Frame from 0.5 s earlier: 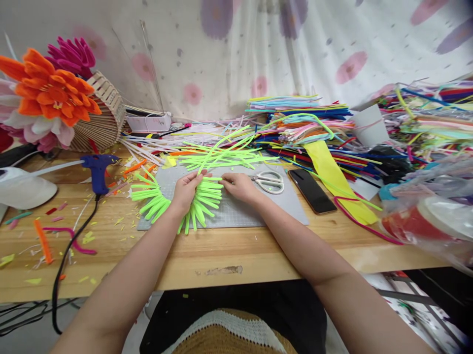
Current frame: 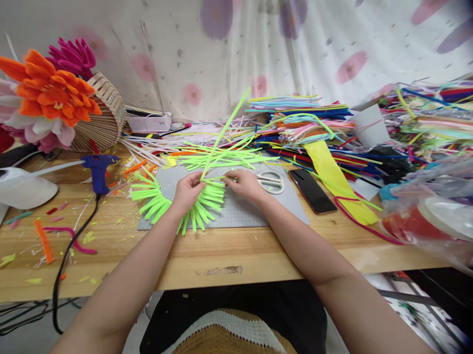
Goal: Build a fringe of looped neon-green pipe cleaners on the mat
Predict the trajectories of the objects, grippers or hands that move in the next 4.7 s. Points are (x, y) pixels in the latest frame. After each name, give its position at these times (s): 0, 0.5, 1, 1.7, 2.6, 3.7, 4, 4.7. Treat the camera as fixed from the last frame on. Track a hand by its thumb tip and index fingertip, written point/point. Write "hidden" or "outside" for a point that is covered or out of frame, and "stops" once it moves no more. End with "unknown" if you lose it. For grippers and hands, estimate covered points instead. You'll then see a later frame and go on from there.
right hand: (223, 180)/(222, 182) (217, 180)/(218, 185) (220, 182)/(217, 187) (223, 184)/(221, 189) (216, 186)/(219, 186) (219, 183)/(219, 187) (217, 181)/(220, 186) (214, 183)/(213, 182)

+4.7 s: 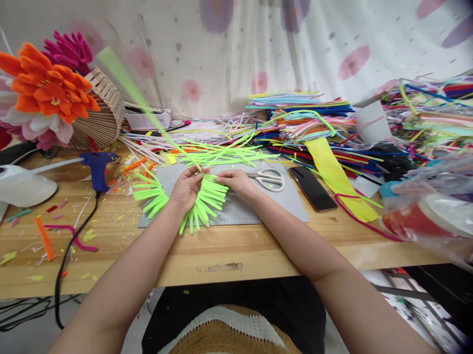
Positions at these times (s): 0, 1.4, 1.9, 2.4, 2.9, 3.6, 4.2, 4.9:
left hand: (205, 173)/(202, 167) (204, 174)/(202, 171) (211, 178)/(208, 175) (211, 177)/(206, 174) (212, 180)/(208, 181) (214, 180)/(204, 174) (211, 184)/(207, 174) (209, 173)/(205, 176)

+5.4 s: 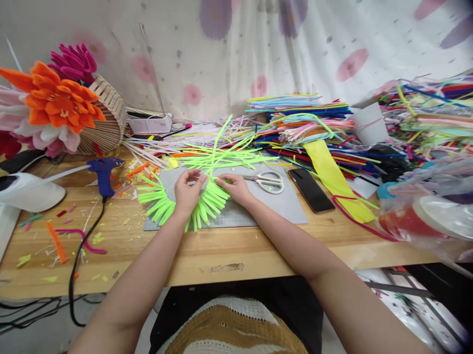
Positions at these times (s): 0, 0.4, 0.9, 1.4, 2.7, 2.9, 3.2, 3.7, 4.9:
white-handled scissors: (263, 180) (263, 180) (263, 180) (263, 180) (257, 179) (242, 180) (227, 185) (226, 186) (260, 180)
left hand: (208, 177)/(204, 173) (212, 179)/(209, 177) (213, 179)/(209, 179) (212, 179)/(210, 180) (215, 187)/(209, 180) (216, 188)/(210, 180) (215, 187)/(209, 180) (215, 186)/(210, 179) (212, 184)/(208, 180)
right hand: (215, 181)/(215, 186) (213, 181)/(211, 184) (213, 183)/(209, 186) (213, 185)/(209, 192) (261, 185)/(256, 179) (240, 186)/(241, 173) (230, 195)/(227, 179) (226, 196)/(226, 178) (263, 181)/(261, 175)

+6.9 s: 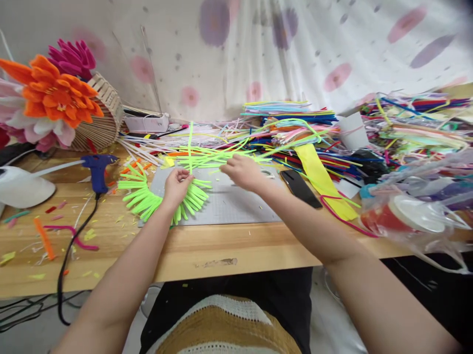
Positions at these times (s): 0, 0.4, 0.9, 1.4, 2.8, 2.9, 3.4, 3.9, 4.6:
neon-green looped pipe cleaner fringe: (160, 205) (183, 212) stops
single neon-green pipe cleaner: (235, 167) (248, 184) (247, 186) stops
left hand: (196, 176)/(188, 173) (205, 189)/(198, 179) (208, 190)/(203, 188) (207, 190)/(201, 189) (211, 190)/(207, 191) (212, 189)/(207, 191) (207, 187)/(203, 189) (209, 194)/(206, 188) (207, 190)/(203, 184)
right hand: (227, 167)/(225, 169) (212, 187)/(207, 186) (212, 191)/(207, 191) (210, 193)/(205, 194) (208, 191)/(208, 193) (208, 191)/(207, 193) (211, 192)/(206, 193) (212, 192)/(207, 194) (211, 192)/(204, 191)

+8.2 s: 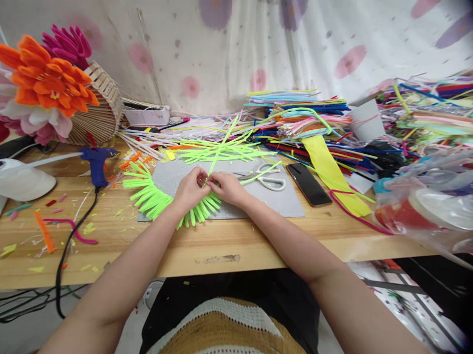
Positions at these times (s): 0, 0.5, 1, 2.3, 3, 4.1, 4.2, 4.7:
neon-green looped pipe cleaner fringe: (191, 212) (187, 208) (190, 210) (188, 208) stops
single neon-green pipe cleaner: (248, 181) (249, 181) (249, 181) (251, 185) (251, 185) (214, 151) (235, 171) (243, 160)
left hand: (209, 186)/(207, 178) (212, 186)/(201, 176) (208, 184)/(194, 175) (207, 178)/(195, 171) (200, 172)/(187, 167) (200, 171)/(188, 168) (205, 175)/(194, 170) (206, 176)/(196, 167)
right hand: (209, 184)/(208, 186) (209, 183)/(209, 185) (209, 183)/(209, 186) (210, 182)/(207, 182) (217, 177)/(214, 183) (238, 174)/(232, 166) (226, 180)/(221, 173) (220, 184)/(215, 183)

